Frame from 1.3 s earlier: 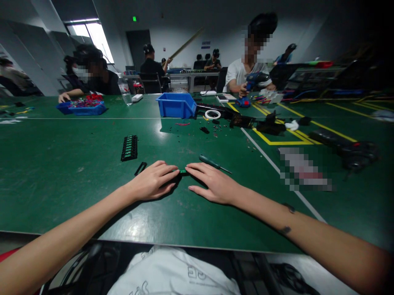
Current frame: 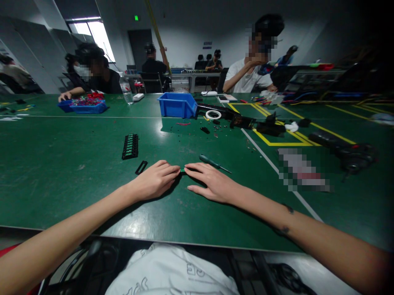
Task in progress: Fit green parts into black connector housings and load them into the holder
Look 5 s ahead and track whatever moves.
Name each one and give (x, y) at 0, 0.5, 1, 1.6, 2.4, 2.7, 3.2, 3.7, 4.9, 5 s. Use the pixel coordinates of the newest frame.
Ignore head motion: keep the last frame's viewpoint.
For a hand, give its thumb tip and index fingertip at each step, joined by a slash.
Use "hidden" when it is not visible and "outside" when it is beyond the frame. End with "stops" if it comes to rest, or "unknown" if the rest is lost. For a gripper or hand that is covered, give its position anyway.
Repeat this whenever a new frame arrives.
left hand: (174, 181)/(182, 176) (174, 182)/(184, 174) (175, 178)/(184, 171) (184, 174)/(184, 171) (181, 174)/(183, 171) (178, 174)/(179, 171) stops

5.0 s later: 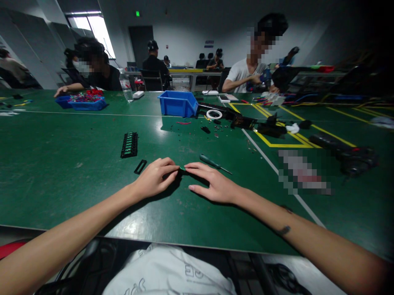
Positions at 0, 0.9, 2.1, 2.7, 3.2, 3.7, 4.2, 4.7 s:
left hand: (177, 174)/(183, 170) (177, 177)/(182, 172) (176, 180)/(181, 172) (175, 180)/(181, 172) (175, 179)/(180, 171) (182, 175)/(183, 169) (185, 175)/(180, 174) (189, 179)/(179, 181)
right hand: (191, 188)/(183, 171) (191, 191)/(183, 170) (191, 193)/(183, 171) (191, 193)/(183, 171) (191, 193)/(184, 170) (189, 181)/(184, 166) (188, 172)/(186, 164) (187, 175)/(184, 177)

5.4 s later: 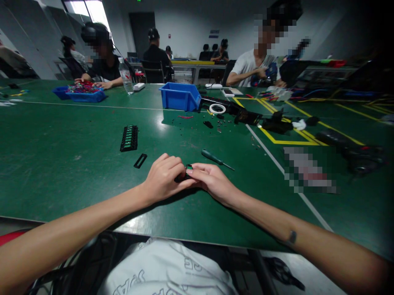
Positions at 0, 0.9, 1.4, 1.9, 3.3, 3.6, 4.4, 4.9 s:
left hand: (196, 179)/(181, 177) (189, 171)/(188, 169) (190, 172)/(185, 169) (190, 172)/(185, 170) (191, 176)/(183, 173) (189, 173)/(183, 171) (186, 184)/(191, 170) (189, 182)/(194, 168)
right hand: (187, 171)/(194, 178) (183, 178)/(181, 177) (183, 181)/(182, 178) (183, 181)/(179, 179) (183, 184)/(178, 180) (183, 182)/(179, 179) (184, 181)/(185, 183) (186, 181)/(190, 182)

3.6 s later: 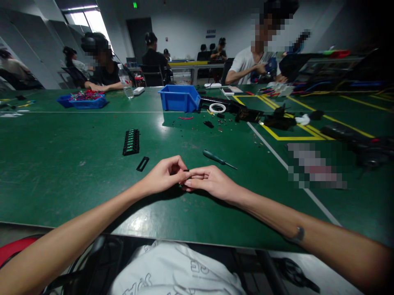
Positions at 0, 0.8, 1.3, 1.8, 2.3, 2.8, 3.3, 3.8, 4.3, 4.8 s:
left hand: (191, 175)/(185, 173) (188, 185)/(192, 171) (191, 183)/(196, 170) (192, 183)/(195, 171) (191, 185)/(194, 173) (192, 185)/(193, 175) (194, 184)/(193, 173) (195, 184)/(195, 172) (195, 182)/(195, 171) (191, 174)/(195, 170)
right hand: (185, 184)/(181, 181) (186, 182)/(187, 184) (188, 183)/(192, 184) (188, 182)/(189, 183) (188, 183)/(187, 184) (190, 178)/(185, 184) (189, 172)/(184, 182) stops

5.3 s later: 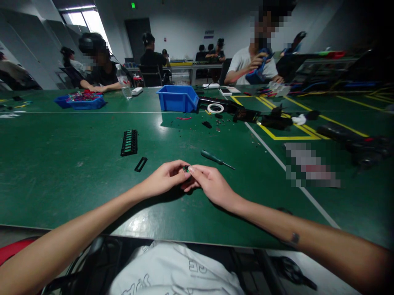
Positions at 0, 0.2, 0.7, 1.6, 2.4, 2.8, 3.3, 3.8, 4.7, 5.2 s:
small black connector housing with green insert: (187, 170) (186, 173) (185, 174) (184, 177) (186, 178) (187, 177) (188, 174) (188, 173) (187, 159) (187, 158)
left hand: (192, 174)/(193, 172) (192, 179)/(192, 180) (191, 182)/(191, 188) (192, 183)/(193, 190) (187, 179)/(193, 182) (187, 172)/(195, 164) (189, 168)/(194, 173) (189, 167)/(194, 168) (187, 152)/(193, 156) (187, 151)/(192, 152)
right hand: (188, 169)/(182, 177) (186, 172)/(182, 180) (185, 175)/(180, 183) (184, 176)/(181, 183) (185, 173)/(180, 182) (186, 171)/(180, 182) (187, 169)/(183, 176) (188, 168)/(183, 176) (187, 153)/(183, 162) (188, 153)/(182, 158)

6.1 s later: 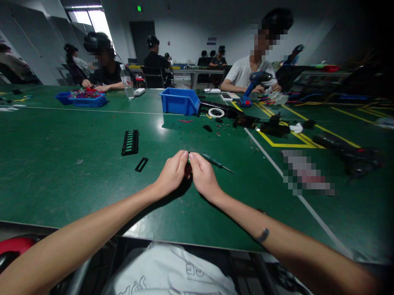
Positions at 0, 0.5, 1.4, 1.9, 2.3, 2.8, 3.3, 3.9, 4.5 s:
left hand: (189, 153)/(190, 165) (189, 154)/(193, 154) (191, 158)/(194, 155) (190, 156)/(193, 152) (189, 157)/(194, 153) (191, 157)/(194, 153) (189, 155)/(194, 154) (187, 160)/(188, 158) (187, 160)/(185, 161)
right hand: (190, 155)/(182, 158) (188, 154)/(183, 159) (189, 155)/(182, 161) (183, 165)/(180, 158) (183, 165)/(179, 160) (183, 164)/(180, 162) (183, 165)/(179, 163) stops

